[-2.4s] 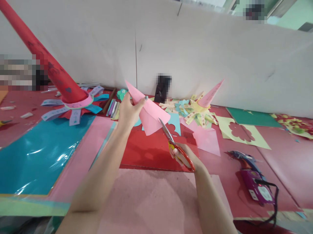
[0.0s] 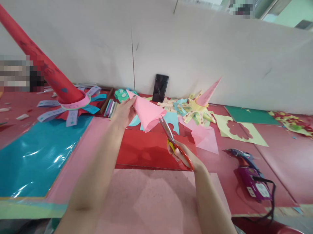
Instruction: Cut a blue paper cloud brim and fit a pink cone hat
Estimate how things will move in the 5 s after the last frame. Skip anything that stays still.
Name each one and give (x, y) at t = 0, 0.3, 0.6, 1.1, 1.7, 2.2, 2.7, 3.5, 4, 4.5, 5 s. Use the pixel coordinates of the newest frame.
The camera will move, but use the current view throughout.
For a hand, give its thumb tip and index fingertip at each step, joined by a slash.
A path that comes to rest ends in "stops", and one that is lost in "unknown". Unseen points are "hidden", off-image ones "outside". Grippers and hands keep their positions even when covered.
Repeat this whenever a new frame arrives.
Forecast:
pink paper cone: (147, 112) (146, 112) (144, 111) (144, 109) (146, 111) (140, 109) (167, 127) (160, 126) (132, 110) (136, 110) (145, 117)
scissors with red and yellow handles: (173, 140) (173, 142) (172, 142) (172, 141) (172, 141) (180, 138) (199, 134) (192, 134) (175, 143) stops
left hand: (136, 95)/(138, 97) (138, 95)/(138, 96) (136, 92)/(135, 94) (137, 93)/(134, 93) (142, 92)/(138, 87) (132, 90)/(129, 94) (166, 110)/(161, 108) (150, 94)/(155, 99) (105, 77)/(115, 82) (112, 82)/(119, 87) (129, 88)/(135, 92)
right hand: (174, 150)/(171, 152) (173, 151)/(170, 152) (172, 150)/(170, 152) (172, 150)/(170, 152) (170, 149)/(172, 151) (170, 141)/(176, 143) (182, 132)/(188, 135) (184, 131)/(181, 138) (179, 150)/(176, 156) (177, 152)/(176, 157) (175, 151)/(178, 155)

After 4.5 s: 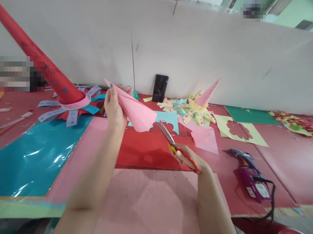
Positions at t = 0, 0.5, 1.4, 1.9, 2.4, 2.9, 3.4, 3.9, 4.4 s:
pink paper cone: (135, 110) (145, 117) (140, 114) (141, 115) (143, 115) (144, 113) (141, 111) (144, 113) (144, 113)
left hand: (112, 82)/(119, 87) (129, 88)/(135, 92) (122, 85)/(127, 91) (125, 87)/(128, 94) (128, 88)/(132, 94) (129, 89)/(138, 92) (124, 87)/(130, 92) (130, 90)/(137, 93) (128, 90)/(133, 93)

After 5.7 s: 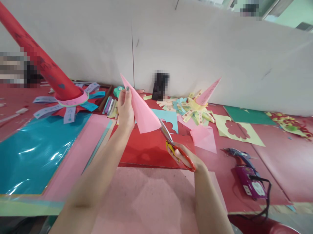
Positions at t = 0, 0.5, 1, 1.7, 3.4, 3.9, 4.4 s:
left hand: (128, 87)/(133, 91) (129, 87)/(135, 92) (130, 87)/(135, 92) (130, 87)/(133, 90) (129, 90)/(140, 90) (126, 88)/(136, 92) (129, 90)/(138, 93)

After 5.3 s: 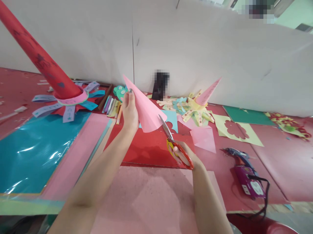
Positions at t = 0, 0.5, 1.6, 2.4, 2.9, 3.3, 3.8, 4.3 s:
left hand: (130, 89)/(138, 92) (128, 87)/(134, 94) (134, 89)/(136, 92) (127, 87)/(143, 93) (127, 86)/(135, 93) (124, 84)/(133, 90) (131, 87)/(138, 93) unknown

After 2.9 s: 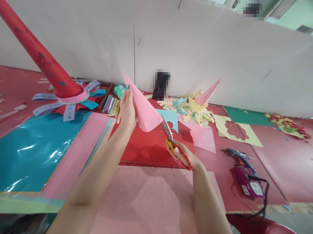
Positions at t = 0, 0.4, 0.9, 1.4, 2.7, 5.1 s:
right hand: (175, 149)/(171, 152) (174, 147)/(171, 150) (173, 148)/(173, 151) (170, 147)/(175, 151) (172, 148)/(172, 152) (168, 150)/(174, 152)

